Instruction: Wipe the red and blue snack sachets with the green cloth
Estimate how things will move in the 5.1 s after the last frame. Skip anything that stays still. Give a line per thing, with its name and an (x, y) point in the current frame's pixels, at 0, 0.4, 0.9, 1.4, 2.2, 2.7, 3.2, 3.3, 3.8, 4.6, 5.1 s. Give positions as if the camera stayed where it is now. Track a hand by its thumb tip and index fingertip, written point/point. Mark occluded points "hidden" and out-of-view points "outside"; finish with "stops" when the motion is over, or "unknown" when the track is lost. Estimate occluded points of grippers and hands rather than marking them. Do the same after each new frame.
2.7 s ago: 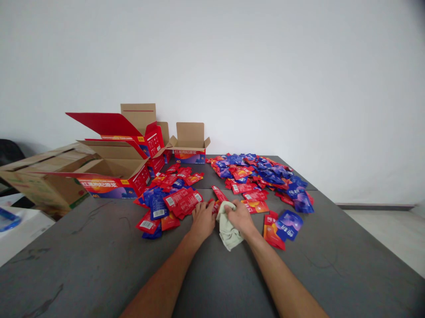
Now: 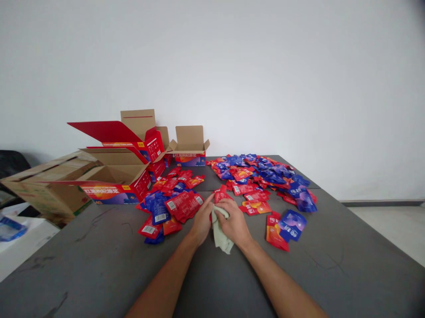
pale green cloth: (221, 231) (230, 224) (224, 232) (228, 232) (229, 234) (228, 231) (224, 230) (223, 234) (226, 226) (227, 224) (225, 231)
red snack sachet: (218, 198) (219, 211) (218, 204) (196, 202) (190, 214) (190, 214) hidden hidden hidden hidden hidden
red snack sachet: (219, 195) (219, 195) (219, 195) (219, 195) (220, 199) (212, 195) (207, 201) (211, 199) (218, 207) (216, 209) (212, 203)
left hand: (214, 203)/(216, 194) (220, 218)/(221, 195) (217, 220)/(218, 195) (205, 217)/(210, 191) (210, 211)/(212, 209) (209, 202)/(203, 195) (209, 207)/(206, 195) (212, 208)/(210, 194) (219, 218)/(223, 196) (217, 216)/(222, 198) (210, 207)/(210, 193)
right hand: (218, 211)/(214, 205) (229, 203)/(225, 198) (220, 213)/(214, 210) (227, 211)/(223, 202) (225, 214)/(224, 213) (226, 211)/(219, 208) (223, 211)/(217, 203) (219, 214)/(213, 205) (227, 205)/(222, 199) (229, 204)/(224, 198) (223, 209)/(218, 204)

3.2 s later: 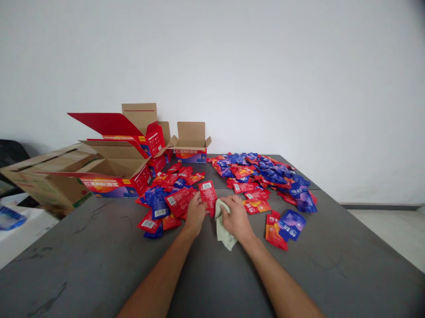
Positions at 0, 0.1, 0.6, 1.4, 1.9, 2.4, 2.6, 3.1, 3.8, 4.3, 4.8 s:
pale green cloth: (224, 227) (223, 231) (226, 223) (227, 221) (225, 228) (225, 226) (222, 226) (229, 220) (223, 235) (225, 234) (241, 230)
red snack sachet: (209, 197) (212, 196) (220, 204) (219, 206) (213, 200) (210, 200) (215, 201) (220, 207) (215, 196) (202, 201) (196, 211)
left hand: (209, 204)/(206, 192) (212, 205)/(210, 191) (219, 215)/(223, 193) (217, 213)/(223, 196) (210, 204)/(210, 190) (206, 206)/(207, 192) (214, 207)/(216, 194) (219, 204)/(222, 195) (212, 204)/(214, 189) (208, 207)/(210, 200) (230, 214)/(233, 203)
right hand: (223, 208)/(218, 200) (219, 211)/(214, 202) (228, 202)/(222, 197) (229, 201)/(224, 195) (224, 207)/(218, 201) (225, 204)/(222, 198) (222, 206)/(218, 199) (232, 199)/(228, 193) (220, 214)/(213, 210) (223, 212)/(217, 206) (241, 207)/(240, 206)

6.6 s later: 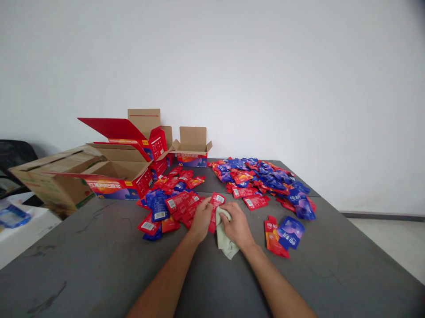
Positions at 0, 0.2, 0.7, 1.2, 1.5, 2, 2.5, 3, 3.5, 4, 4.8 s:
pale green cloth: (226, 236) (222, 240) (228, 229) (224, 239) (229, 228) (225, 242) (226, 236) (227, 234) (225, 237) (231, 228) (230, 239)
red snack sachet: (216, 210) (217, 206) (217, 224) (220, 207) (217, 212) (215, 206) (220, 211) (216, 210) (219, 204) (219, 220) (214, 203)
left hand: (216, 205)/(216, 197) (218, 213)/(219, 196) (221, 229)/(231, 204) (219, 220)/(221, 197) (219, 219)/(220, 197) (215, 213)/(214, 194) (221, 215)/(224, 201) (214, 210)/(213, 195) (218, 204)/(220, 198) (223, 210)/(225, 202) (216, 209)/(219, 197)
right hand: (223, 214)/(218, 209) (218, 218)/(214, 214) (229, 209)/(225, 204) (220, 218)/(213, 213) (231, 206)/(228, 201) (218, 219)/(213, 216) (224, 212)/(220, 209) (228, 209)/(225, 205) (222, 213)/(219, 207) (233, 206)/(229, 201) (226, 215)/(225, 208)

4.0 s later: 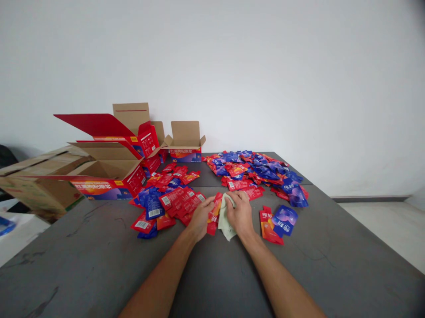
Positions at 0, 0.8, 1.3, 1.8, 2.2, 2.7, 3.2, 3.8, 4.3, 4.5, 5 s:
pale green cloth: (226, 221) (226, 231) (238, 233) (289, 252) (275, 247) (247, 237) (238, 231) (236, 234) (225, 230) (228, 220) (223, 231)
red snack sachet: (214, 214) (209, 197) (201, 201) (201, 204) (201, 204) (201, 204) (201, 204) (201, 204) hidden hidden hidden
red snack sachet: (269, 226) (269, 226) (269, 226) (272, 221) (257, 218) (223, 207) (217, 217) (217, 201) (213, 200) (217, 212) (213, 199)
blue snack sachet: (284, 220) (284, 220) (284, 220) (289, 214) (271, 211) (235, 205) (222, 208) (223, 205) (236, 202) stops
left hand: (218, 203)/(220, 195) (211, 203)/(214, 191) (214, 209)/(218, 202) (279, 253)/(280, 225) (264, 241)/(266, 223) (221, 216)/(227, 213) (214, 214)/(216, 216) (211, 200)/(212, 202) (215, 206)/(216, 191) (220, 221)/(227, 197) (216, 214)/(218, 191)
right hand: (228, 199)/(224, 195) (222, 208)/(220, 202) (236, 209)/(236, 210) (283, 221)/(281, 221) (267, 220)/(264, 219) (238, 214)/(233, 210) (230, 208)/(227, 207) (229, 211)/(223, 209) (219, 209)/(214, 206) (227, 200)/(224, 196) (217, 212)/(209, 209)

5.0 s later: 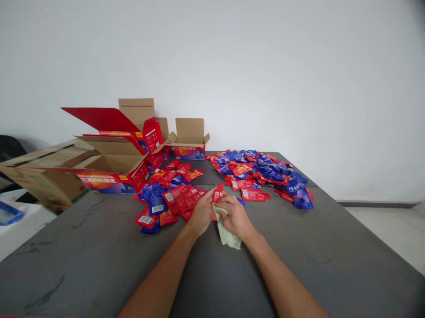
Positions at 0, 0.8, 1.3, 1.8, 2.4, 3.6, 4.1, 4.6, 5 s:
red snack sachet: (217, 198) (215, 195) (215, 194) (217, 202) (220, 204) (197, 198) stops
blue snack sachet: (240, 202) (240, 202) hidden hidden hidden (221, 206) (219, 214) (219, 199) (214, 201)
left hand: (220, 213)/(222, 190) (216, 206)/(216, 187) (213, 199)/(213, 192) (216, 195)/(219, 189) (221, 201)/(224, 192) (220, 208)/(222, 194) (224, 213)/(227, 193) (218, 211)/(218, 186) (213, 204)/(208, 184)
right hand: (220, 211)/(213, 207) (222, 210)/(216, 206) (223, 204)/(220, 200) (225, 202)/(223, 198) (222, 207)/(216, 204) (232, 205)/(229, 201) (231, 201)/(227, 196) (221, 214)/(213, 211) (228, 203)/(224, 200)

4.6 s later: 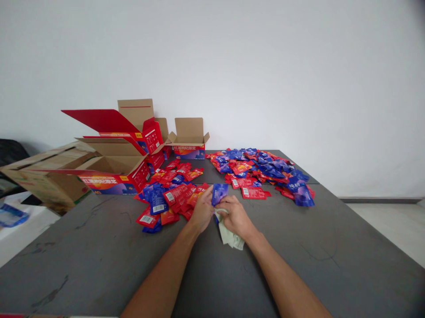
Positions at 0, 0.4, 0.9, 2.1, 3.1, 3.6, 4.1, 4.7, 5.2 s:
pale green cloth: (230, 232) (231, 226) (225, 226) (238, 237) (246, 225) (246, 225) (246, 225) (246, 225) (242, 236)
blue snack sachet: (219, 197) (214, 200) (216, 200) (215, 195) (189, 193) (178, 181) (161, 176) (165, 176) (167, 179)
bunch of red sachets: (179, 198) (179, 198) (179, 198) (179, 198) (181, 207) (171, 198) (161, 188) (172, 187) (174, 189)
left hand: (218, 209)/(218, 185) (213, 202)/(208, 182) (215, 194)/(219, 190) (217, 201)/(215, 186) (192, 199)/(185, 187) (179, 190)/(172, 177) (164, 181)/(159, 172) (177, 181)/(174, 174) (221, 196)/(222, 187)
right hand: (221, 212)/(213, 210) (228, 202)/(224, 198) (222, 202)/(218, 198) (230, 205)/(229, 202) unknown

